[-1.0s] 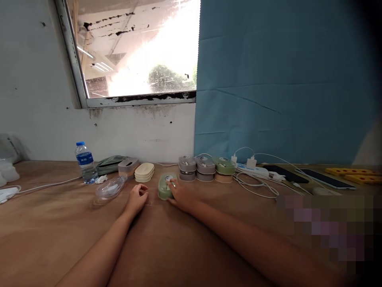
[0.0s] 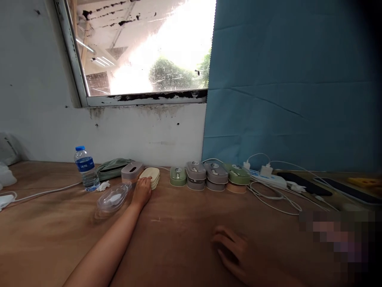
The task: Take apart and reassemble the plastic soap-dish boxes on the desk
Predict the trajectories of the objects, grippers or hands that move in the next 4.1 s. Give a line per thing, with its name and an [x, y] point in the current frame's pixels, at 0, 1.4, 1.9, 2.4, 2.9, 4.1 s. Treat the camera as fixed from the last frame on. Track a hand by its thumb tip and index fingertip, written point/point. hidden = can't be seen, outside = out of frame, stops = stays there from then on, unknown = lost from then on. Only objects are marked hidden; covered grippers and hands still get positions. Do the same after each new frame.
cream soap dish base: [150, 174] [206, 231] [209, 234] [207, 234] [205, 234] [202, 243]
grey slotted soap dish shell: [132, 171] [132, 171] [132, 171] [132, 171] [135, 169] [202, 237]
left hand: [149, 185]/[153, 179] [194, 187]/[184, 172] [185, 189]/[183, 176] [178, 180]/[177, 170] [138, 174]/[137, 171] [133, 198]/[137, 188]
right hand: [222, 250]/[211, 243] [230, 260]/[211, 231] [232, 265]/[212, 233] [222, 258]/[210, 233] [221, 255]/[209, 235] [233, 270]/[211, 236]

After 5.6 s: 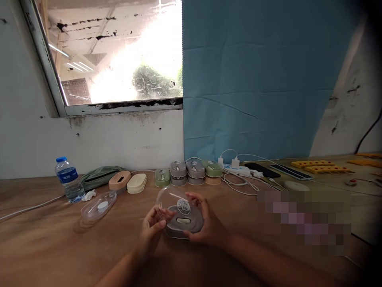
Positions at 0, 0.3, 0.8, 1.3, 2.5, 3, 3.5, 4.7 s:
grey slotted soap dish shell: [183, 222] [184, 222] [184, 221] [184, 221] [153, 182] [161, 169] stops
clear lid with sticker: [177, 205] [184, 215] [185, 214] [185, 214] [153, 178] [161, 166] stops
left hand: [164, 221]/[163, 213] [161, 211]/[160, 202] [169, 218]/[169, 206] [170, 217]/[171, 204] [160, 189]/[145, 180] [166, 173]/[155, 168] [168, 175]/[156, 167] [141, 183]/[141, 184]
right hand: [189, 231]/[190, 196] [199, 234]/[191, 205] [200, 235]/[189, 207] [198, 238]/[186, 207] [204, 234]/[193, 218] unknown

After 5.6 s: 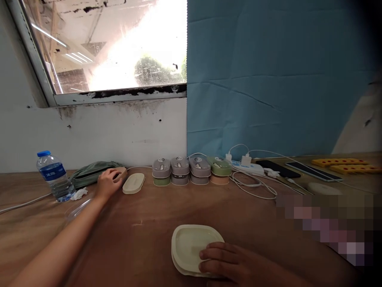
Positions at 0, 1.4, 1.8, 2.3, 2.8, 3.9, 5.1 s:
cream soap dish base: [196, 250] [203, 267] [198, 256] stops
pink slotted soap dish shell: [119, 174] [198, 242] [197, 247] [199, 251] stops
clear lid with sticker: [78, 210] [78, 210] [78, 210] [92, 205] [96, 203] [148, 206] [195, 236]
left hand: [123, 178]/[122, 174] [178, 267]/[189, 258] [146, 223]/[159, 218] [100, 207]/[106, 201] [105, 198]/[105, 194] [144, 224]/[137, 224] [172, 249]/[170, 227]
right hand: outside outside/[196, 242] outside/[197, 248] outside/[198, 257] outside/[198, 256] [219, 261]/[205, 234] [218, 270]/[203, 223]

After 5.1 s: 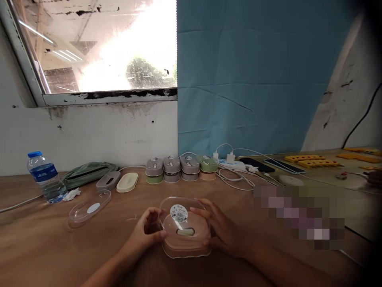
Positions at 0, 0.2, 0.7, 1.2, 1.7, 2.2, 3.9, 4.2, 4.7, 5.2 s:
pink slotted soap dish shell: [186, 235] [186, 235] [186, 236] [186, 236] [187, 237] [190, 231] [133, 191] [133, 183] [138, 174] [138, 174]
clear lid with sticker: [183, 219] [184, 224] [186, 229] [185, 228] [186, 229] [189, 225] [133, 187] [133, 180] [138, 172] [137, 171]
cream soap dish base: [127, 182] [127, 182] [127, 182] [127, 182] [127, 182] [135, 192] [191, 248] [190, 244] [180, 226] [181, 229]
left hand: [163, 233]/[162, 217] [161, 233]/[159, 207] [169, 262]/[173, 220] [169, 261]/[173, 218] [151, 212]/[155, 196] [135, 205]/[142, 201] [141, 197]/[123, 182] [140, 191]/[131, 179] [142, 182]/[136, 171] [138, 187]/[140, 177]
right hand: [202, 247]/[190, 210] [206, 245]/[191, 213] [212, 260]/[192, 218] [211, 260]/[193, 220] [212, 261]/[194, 223] [212, 254]/[198, 218] [206, 257]/[192, 236] [208, 261]/[197, 247] [198, 246]/[192, 243] [201, 242]/[193, 244]

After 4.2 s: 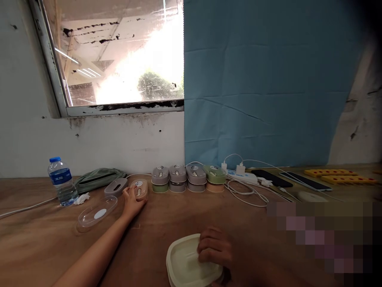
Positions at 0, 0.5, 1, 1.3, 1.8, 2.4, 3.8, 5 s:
pink slotted soap dish shell: [139, 191] [145, 182] [144, 181] [143, 185] stops
clear lid with sticker: [139, 187] [145, 179] stops
cream soap dish base: [193, 261] [183, 240] [184, 245] [183, 248] [187, 245] [192, 255] [190, 251] [188, 251]
grey slotted soap dish shell: [116, 187] [116, 187] [116, 187] [122, 184] [121, 179] [182, 225] [189, 244] [188, 245]
clear lid with sticker: [97, 213] [97, 213] [97, 213] [97, 213] [97, 213] [97, 213] [105, 213] [164, 222]
left hand: [145, 199]/[137, 187] [148, 190]/[143, 179] [143, 195]/[146, 185] [124, 189]/[123, 187] [122, 185]/[121, 182] [171, 248]/[179, 235] [115, 213]/[114, 212] [160, 248]/[154, 244]
right hand: [214, 285]/[202, 267] [202, 265]/[197, 262] [205, 261]/[198, 263] [206, 262]/[197, 263] [207, 267]/[199, 264] [210, 267]/[200, 238] [211, 275]/[194, 239] [200, 274]/[193, 228]

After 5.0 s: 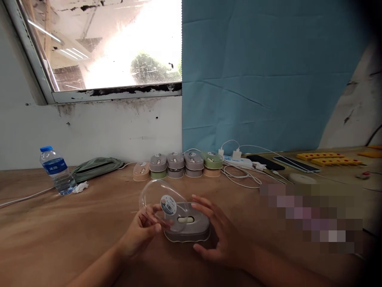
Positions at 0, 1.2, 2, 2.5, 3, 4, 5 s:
grey slotted soap dish shell: [186, 223] [186, 223] [184, 224] [186, 227] [183, 230] [142, 163] [138, 166]
clear lid with sticker: [164, 203] [184, 218] [184, 219] [186, 221] [183, 224] [142, 159] [138, 161]
left hand: [160, 227]/[154, 223] [170, 243]/[164, 200] [169, 244]/[166, 201] [169, 248]/[168, 204] [168, 255]/[174, 211] [146, 167]/[134, 160] [179, 232]/[175, 237]
right hand: [198, 246]/[191, 208] [200, 242]/[187, 209] [203, 246]/[186, 209] [203, 248]/[186, 209] [203, 251]/[189, 199] unknown

